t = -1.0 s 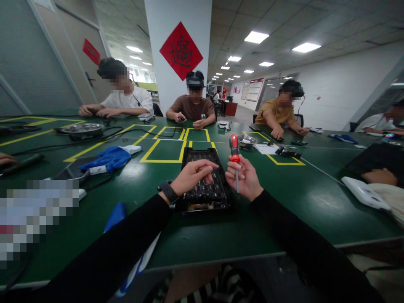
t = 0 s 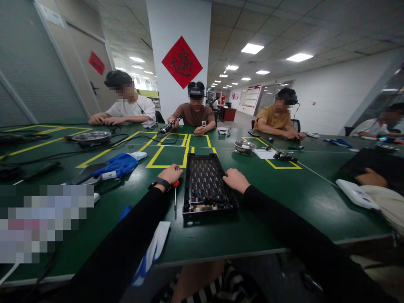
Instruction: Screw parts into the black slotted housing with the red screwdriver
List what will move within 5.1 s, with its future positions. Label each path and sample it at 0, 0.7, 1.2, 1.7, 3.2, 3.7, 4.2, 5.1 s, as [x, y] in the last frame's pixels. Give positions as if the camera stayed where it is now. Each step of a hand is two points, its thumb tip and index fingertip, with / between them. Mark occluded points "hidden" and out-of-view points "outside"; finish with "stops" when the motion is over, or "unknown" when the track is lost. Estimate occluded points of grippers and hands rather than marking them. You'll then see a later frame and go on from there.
black slotted housing: [208, 183] [258, 179] [286, 181] stops
right hand: [225, 177]/[227, 181] [271, 174]/[273, 179] [302, 176]/[302, 179] [306, 172]/[306, 174] [302, 200]/[300, 198] [303, 200]/[299, 198] [303, 201]/[301, 198] [298, 195]/[299, 195]

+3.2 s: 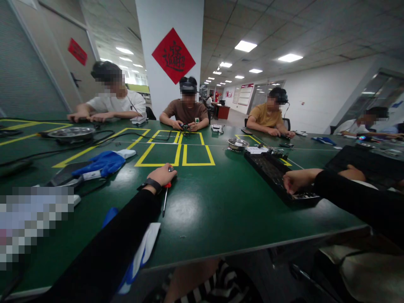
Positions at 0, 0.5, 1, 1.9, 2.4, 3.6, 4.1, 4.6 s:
right hand: [291, 195]/[290, 193] [293, 195]/[289, 193] [292, 196]/[291, 193] [288, 191]/[289, 190] [303, 192]/[299, 189] [297, 191]/[298, 190] [301, 187]/[302, 186] [302, 191]/[302, 192]

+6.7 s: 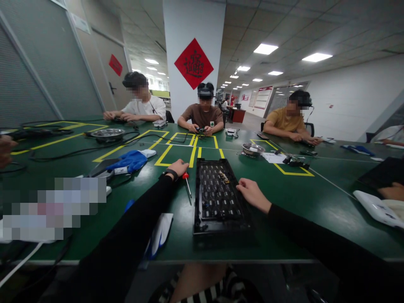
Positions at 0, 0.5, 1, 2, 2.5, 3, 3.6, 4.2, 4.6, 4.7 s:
red and black screwdriver: [186, 177] [182, 158] [237, 161] [233, 177] stops
black slotted housing: [218, 195] [214, 196] [214, 196] [212, 196] [215, 196] [210, 192] stops
small circuit board with yellow component: [223, 178] [223, 178] [223, 178] [223, 178] [223, 178] [223, 178] [211, 170] [205, 200] [205, 218] [205, 219]
left hand: [189, 163]/[186, 164] [184, 142]/[190, 142] [199, 147]/[198, 151] [194, 164]/[193, 162] stops
right hand: [239, 185]/[242, 189] [232, 168]/[234, 176] [232, 160]/[232, 167] [238, 170]/[242, 183] unknown

